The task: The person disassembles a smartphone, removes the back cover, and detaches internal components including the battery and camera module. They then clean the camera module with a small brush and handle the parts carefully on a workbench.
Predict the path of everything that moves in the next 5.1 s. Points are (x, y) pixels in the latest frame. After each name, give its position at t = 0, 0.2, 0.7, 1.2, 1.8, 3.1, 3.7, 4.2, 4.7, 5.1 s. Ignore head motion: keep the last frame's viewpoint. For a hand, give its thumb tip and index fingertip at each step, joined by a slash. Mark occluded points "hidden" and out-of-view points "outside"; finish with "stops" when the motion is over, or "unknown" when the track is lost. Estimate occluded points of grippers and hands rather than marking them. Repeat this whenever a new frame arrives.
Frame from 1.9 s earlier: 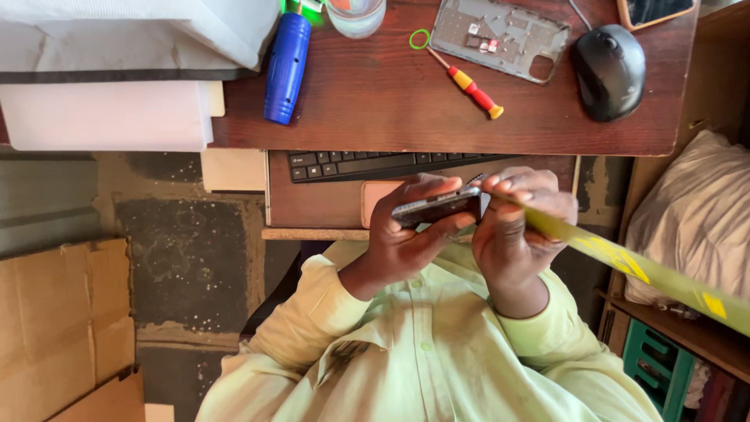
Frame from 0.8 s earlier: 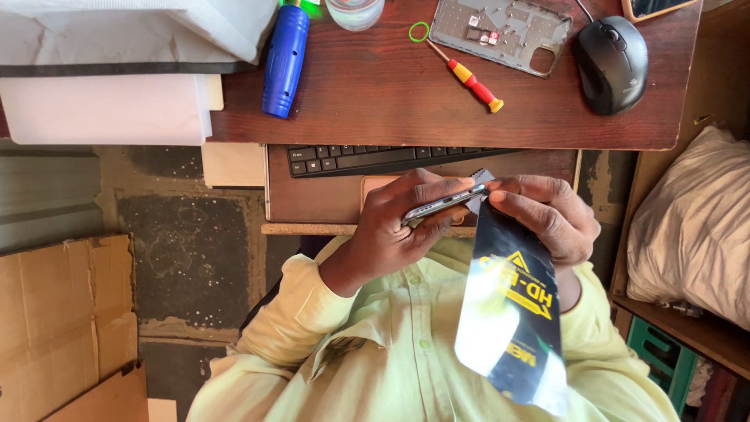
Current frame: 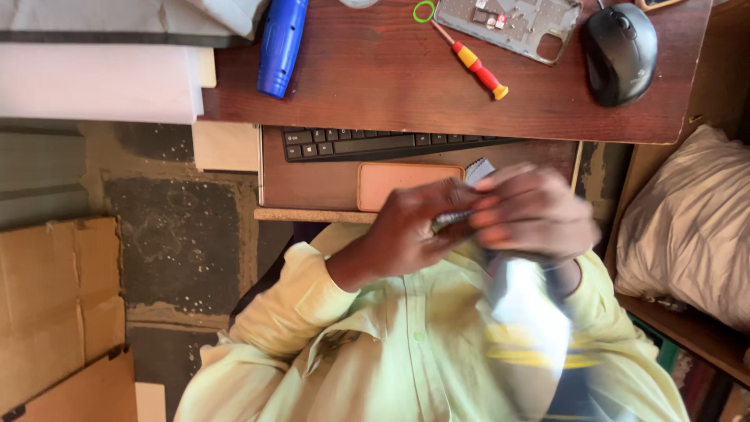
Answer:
smartphone with exposed battery: (452, 218) (468, 205) (468, 204) (468, 206) (462, 203) (443, 200) (416, 169) (415, 180) (414, 187) (411, 191)
yellow and black screen protector sheet: (537, 328) (607, 327) (529, 319) (495, 311) (502, 320) (623, 97) (523, 268) (484, 287) (509, 288) (553, 282)
left hand: (479, 229)/(492, 197) (474, 217)/(493, 194) (474, 217)/(494, 183) (464, 220)/(490, 184) (462, 224)/(483, 184) (397, 206)/(452, 138) (423, 182)/(405, 161) (429, 193)/(409, 174) (431, 197)/(413, 181) (439, 200)/(422, 186)
right hand: (485, 255)/(479, 233) (520, 232)/(538, 219) (509, 220)/(518, 204) (488, 223)/(497, 206) (481, 226)/(486, 207) (516, 149)/(526, 134) (499, 171)/(516, 166) (496, 208)/(508, 192) (497, 201)/(512, 186) (481, 185)/(502, 182)

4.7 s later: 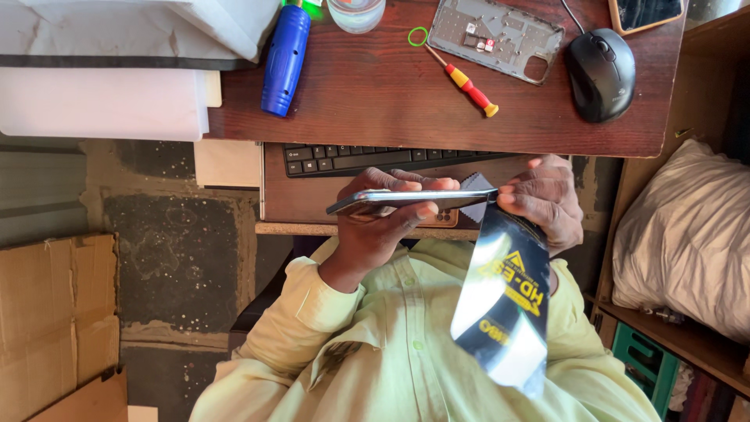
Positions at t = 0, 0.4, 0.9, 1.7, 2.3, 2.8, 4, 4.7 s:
smartphone with exposed battery: (410, 199) (408, 203) (394, 198) (400, 209) (408, 211) (405, 217) (425, 220) (423, 213)
yellow and black screen protector sheet: (504, 295) (545, 289) (554, 214) (547, 294) (564, 297) (551, 310) (490, 308) (437, 311)
left hand: (427, 209)/(409, 193) (435, 211)/(418, 198) (425, 207)/(415, 191) (436, 220)/(430, 197) (449, 220)/(444, 196) (441, 224)/(438, 191) (444, 231)/(451, 192) (432, 227)/(441, 198)
right hand: (490, 212)/(503, 197) (474, 197)/(494, 194) (463, 209)/(472, 195) (457, 211)/(480, 209) (453, 211)/(477, 207) (443, 214)/(468, 210) (476, 230)/(462, 209) (444, 243)/(435, 214)

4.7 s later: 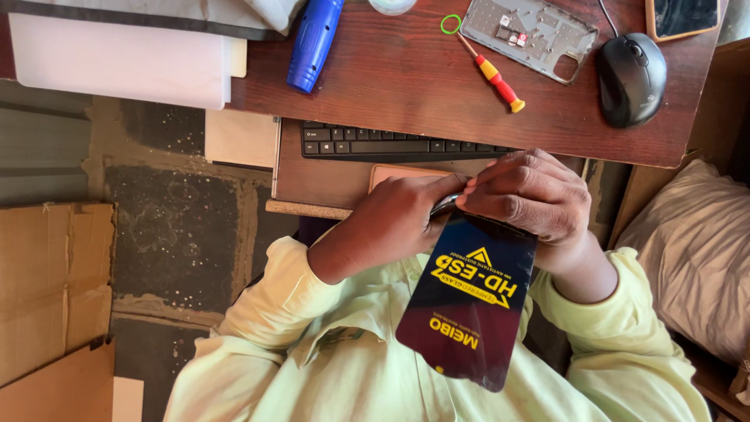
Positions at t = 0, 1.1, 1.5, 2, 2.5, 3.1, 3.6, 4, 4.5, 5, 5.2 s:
smartphone with exposed battery: (445, 203) (426, 206) (407, 176) (410, 200) (397, 159) (368, 168) (395, 130) (396, 132) (409, 131) (419, 136) (405, 140)
yellow and black screen protector sheet: (469, 298) (497, 261) (489, 310) (494, 326) (571, 100) (411, 81) (407, 64) stops
left hand: (453, 218)/(466, 189) (393, 208)/(392, 179) (396, 189)/(401, 162) (453, 226)/(440, 199) (376, 157)/(381, 120) (322, 129)/(376, 94) (352, 107)/(382, 71) (353, 113)/(388, 76) (430, 167)/(394, 66) (432, 170)/(403, 63) (397, 182)/(408, 55)
right hand: (470, 233)/(466, 202) (506, 214)/(507, 190) (483, 204)/(504, 196) (461, 231)/(477, 214) (502, 166)/(544, 150) (449, 152)/(461, 126) (441, 202)/(445, 177) (451, 198)/(449, 172) (478, 192)/(478, 172) (494, 204)/(497, 181) (469, 249)/(543, 207)

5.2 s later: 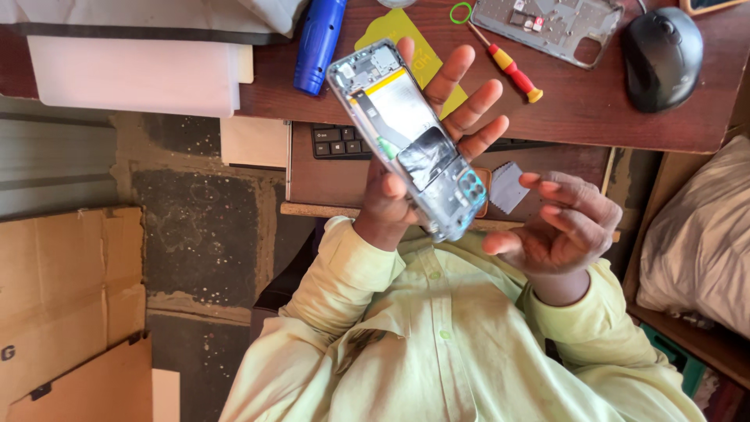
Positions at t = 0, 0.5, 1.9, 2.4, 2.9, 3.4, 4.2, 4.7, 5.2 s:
smartphone with exposed battery: (405, 138) (424, 138) (415, 124) (402, 133) (406, 140) (407, 145) (423, 163) (449, 161) (452, 156)
phone midframe with camera lens cover: hidden hidden (425, 114) (417, 123) (428, 118) (436, 118) (433, 166) (456, 179) (471, 173)
left hand: (397, 184)/(405, 47) (440, 194)/(400, 44) (482, 180)/(382, 67) (425, 159)/(373, 56) (419, 156)/(383, 58) (420, 161)/(384, 55) (429, 176)/(441, 76) (456, 184)/(469, 138) (460, 175)/(469, 164)
right hand: (479, 246)/(557, 200) (455, 248)/(504, 159) (462, 177)/(457, 114) (477, 215)/(502, 138) (497, 180)/(503, 147) (506, 170)/(508, 149) (481, 142)/(506, 97) (469, 106)/(464, 85) (477, 93)/(480, 79)

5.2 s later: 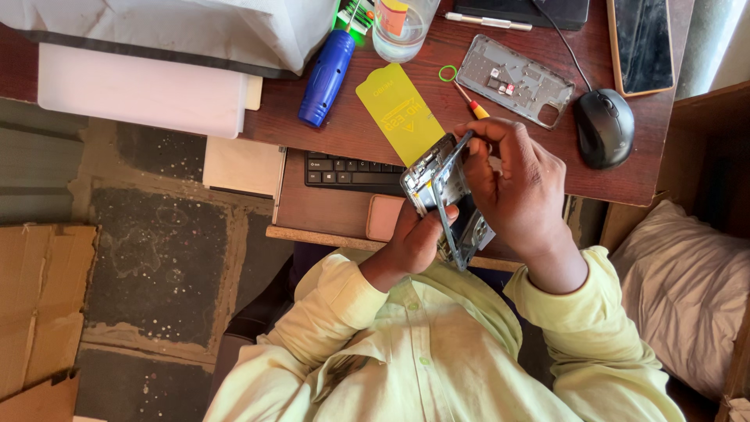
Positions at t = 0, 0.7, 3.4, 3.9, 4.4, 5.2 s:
smartphone with exposed battery: (441, 193) (431, 193) (410, 198) (409, 215) (412, 212) (384, 202)
phone midframe with camera lens cover: (464, 202) (504, 189) hidden hidden (487, 189) (574, 157)
left hand: (447, 211)/(455, 201) (438, 203)/(442, 135) (405, 202)/(419, 164) (404, 213)/(420, 170) (405, 207)/(423, 166) (376, 199)/(394, 151)
right hand: (471, 139)/(474, 128) (518, 137)/(520, 124) unknown

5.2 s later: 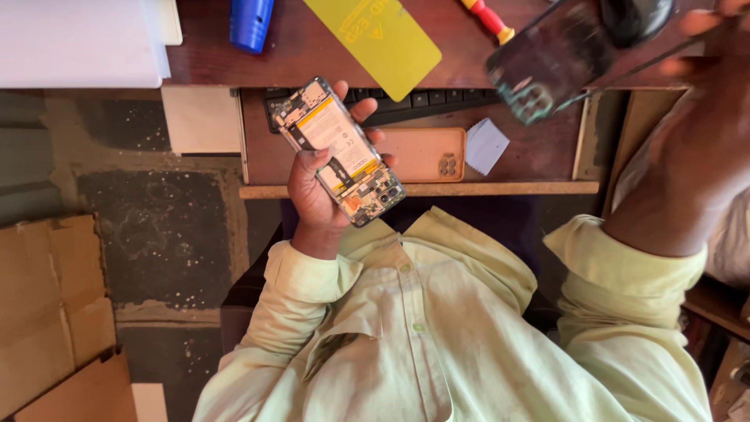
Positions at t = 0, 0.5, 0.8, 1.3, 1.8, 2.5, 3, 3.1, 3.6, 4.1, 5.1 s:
smartphone with exposed battery: (337, 152) (331, 150) (331, 146) (369, 151) (371, 132) (379, 109) (422, 110) (415, 112) (403, 99) (364, 84) (374, 70)
phone midframe with camera lens cover: (577, 49) outside outside outside (502, 7) stops
left hand: (323, 152)/(341, 85) (313, 149)/(336, 84) (313, 143)/(338, 79) (360, 144)/(400, 81) (338, 115)/(401, 71) (346, 110)/(367, 36) (285, 137)/(399, 105) (299, 128)/(409, 100) (329, 110)/(414, 95) (305, 94)/(383, 80) (314, 75)/(398, 55)
right hand: outside/(718, 27) outside outside outside (580, 23)/(580, 11) (440, 158)/(435, 137) (469, 51)/(470, 40) (451, 50)/(450, 39) (504, 128)/(508, 109) (501, 145)/(510, 133) (424, 163)/(449, 145)

